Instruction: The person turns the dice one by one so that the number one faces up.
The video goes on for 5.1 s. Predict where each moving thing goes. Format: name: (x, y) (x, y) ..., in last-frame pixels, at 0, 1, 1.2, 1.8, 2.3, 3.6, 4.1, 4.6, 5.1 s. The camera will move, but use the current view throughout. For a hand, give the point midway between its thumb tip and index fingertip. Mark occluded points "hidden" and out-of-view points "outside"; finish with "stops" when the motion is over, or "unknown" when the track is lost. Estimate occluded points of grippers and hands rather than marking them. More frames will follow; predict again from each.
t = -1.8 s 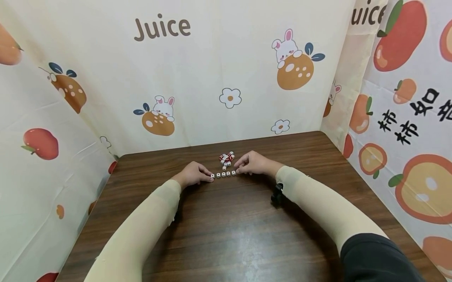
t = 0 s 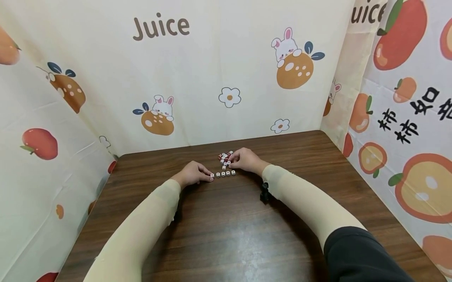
small white die: (229, 163) (230, 162) (231, 162) (234, 164) (238, 168) stops
right hand: (229, 166) (230, 165) (231, 165) (234, 167) (238, 172) (240, 174) (240, 174) (239, 167) (231, 165)

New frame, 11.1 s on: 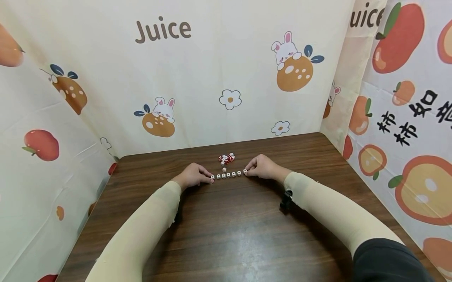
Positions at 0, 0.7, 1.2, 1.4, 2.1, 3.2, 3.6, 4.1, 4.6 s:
right hand: (246, 175) (246, 176) (247, 176) (247, 176) (246, 176) (232, 168) (225, 168) (227, 169) (223, 170)

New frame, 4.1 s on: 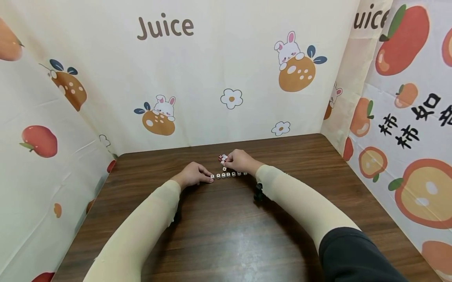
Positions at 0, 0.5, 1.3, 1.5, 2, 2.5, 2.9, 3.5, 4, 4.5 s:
small white die: (225, 168) (224, 170) (226, 166) (227, 166) (227, 167) (228, 165) (230, 163) (247, 163) (250, 168) (251, 170)
right hand: (227, 168) (223, 170) (229, 167) (232, 166) (227, 170) (230, 169) (231, 167) (247, 167) (251, 172) (253, 173)

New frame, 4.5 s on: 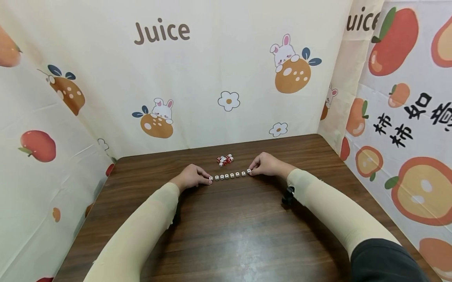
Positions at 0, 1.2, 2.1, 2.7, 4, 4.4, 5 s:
right hand: (251, 174) (251, 175) (250, 174) (245, 166) (235, 160) (240, 160) (236, 161)

